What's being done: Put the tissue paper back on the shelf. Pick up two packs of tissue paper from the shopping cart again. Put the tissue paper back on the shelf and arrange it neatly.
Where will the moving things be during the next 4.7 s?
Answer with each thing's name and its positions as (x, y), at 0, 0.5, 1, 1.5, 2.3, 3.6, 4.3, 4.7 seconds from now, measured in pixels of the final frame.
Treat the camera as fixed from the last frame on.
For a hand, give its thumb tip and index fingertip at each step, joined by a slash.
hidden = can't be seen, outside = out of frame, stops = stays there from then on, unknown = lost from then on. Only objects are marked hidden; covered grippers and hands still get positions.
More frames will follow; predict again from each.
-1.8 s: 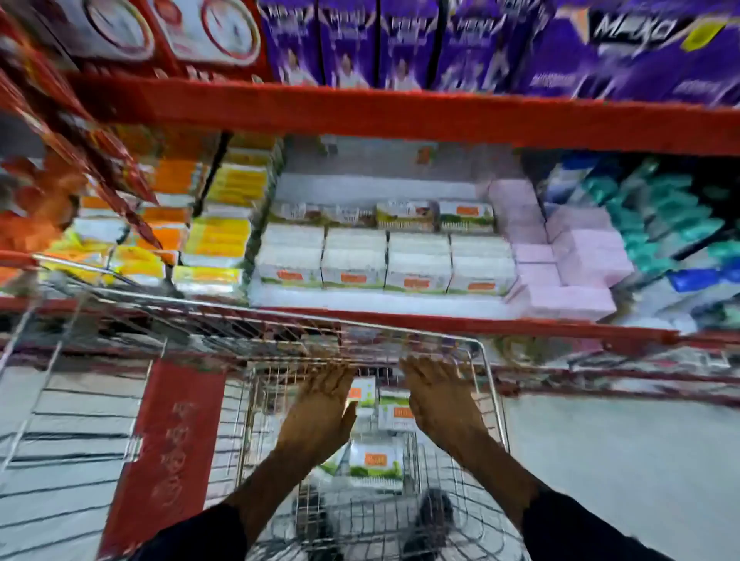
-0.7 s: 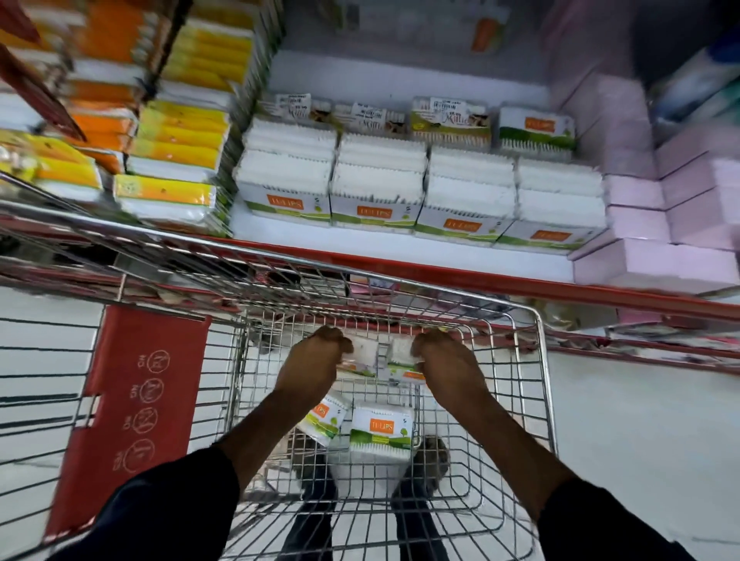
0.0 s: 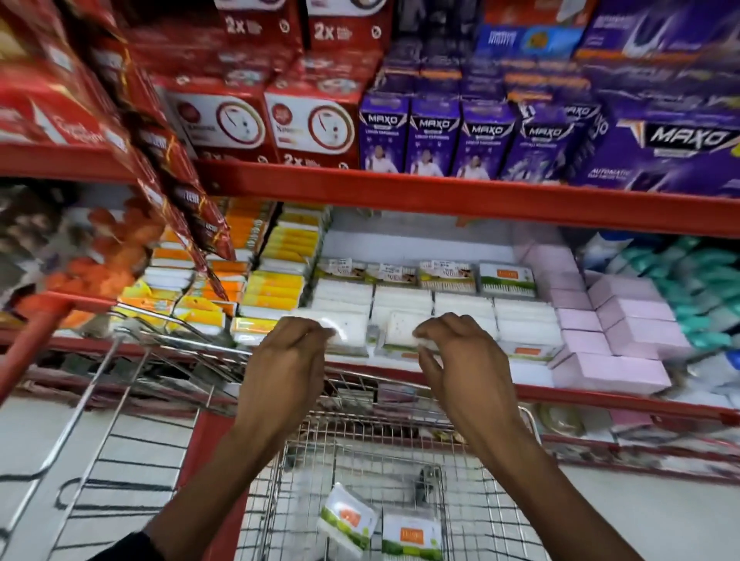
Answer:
white and green tissue pack: (412, 333) (394, 341) (394, 345) (399, 348) stops
white and green tissue pack: (348, 518) (348, 518) (348, 518) (348, 518) (362, 534) (498, 348) (474, 353) (473, 354)
white and green tissue pack: (412, 537) (412, 537) (412, 537) (412, 537) (406, 541) (571, 359) (537, 357) (530, 361)
left hand: (314, 352)/(329, 336) (319, 356)/(334, 341) (319, 357)/(337, 339) (348, 412)/(350, 367) (350, 523)/(364, 499) (487, 370)/(505, 352) (464, 374)/(483, 357) (462, 370)/(483, 355)
right hand: (427, 355)/(418, 336) (409, 360)/(398, 344) (411, 367)/(393, 345) (404, 390)/(404, 350) (414, 524)/(412, 507) (593, 385)/(584, 362) (560, 376)/(543, 353) (555, 386)/(535, 362)

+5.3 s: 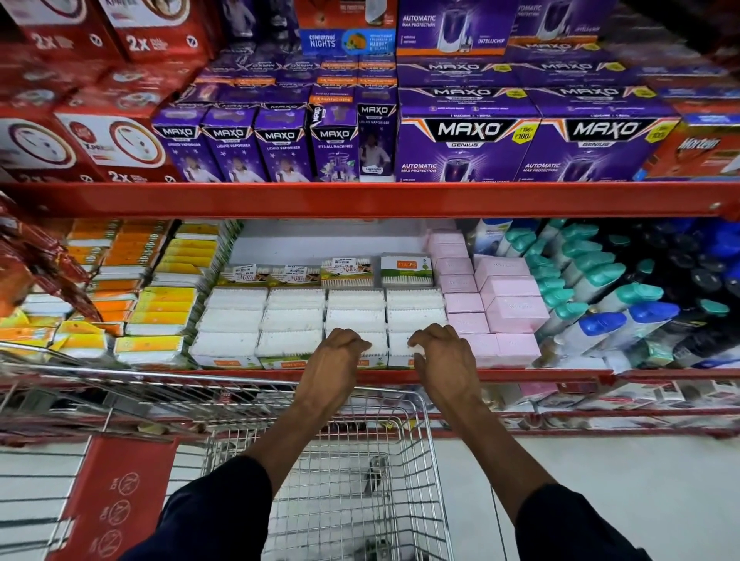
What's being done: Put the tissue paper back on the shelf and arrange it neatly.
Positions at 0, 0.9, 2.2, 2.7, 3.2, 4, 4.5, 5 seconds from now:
left hand: (344, 362)/(366, 346) (217, 378)/(239, 349) (220, 371)/(240, 346) (268, 380)/(298, 348) (258, 377)/(299, 347) (354, 381)/(356, 342) (265, 384)/(234, 339) (254, 369)/(218, 323)
right hand: (421, 359)/(411, 345) (312, 360)/(290, 344) (295, 350)/(288, 333) (353, 359)/(343, 347) (356, 356)/(342, 346) (397, 370)/(411, 331) (318, 370)/(333, 327) (305, 359)/(322, 310)

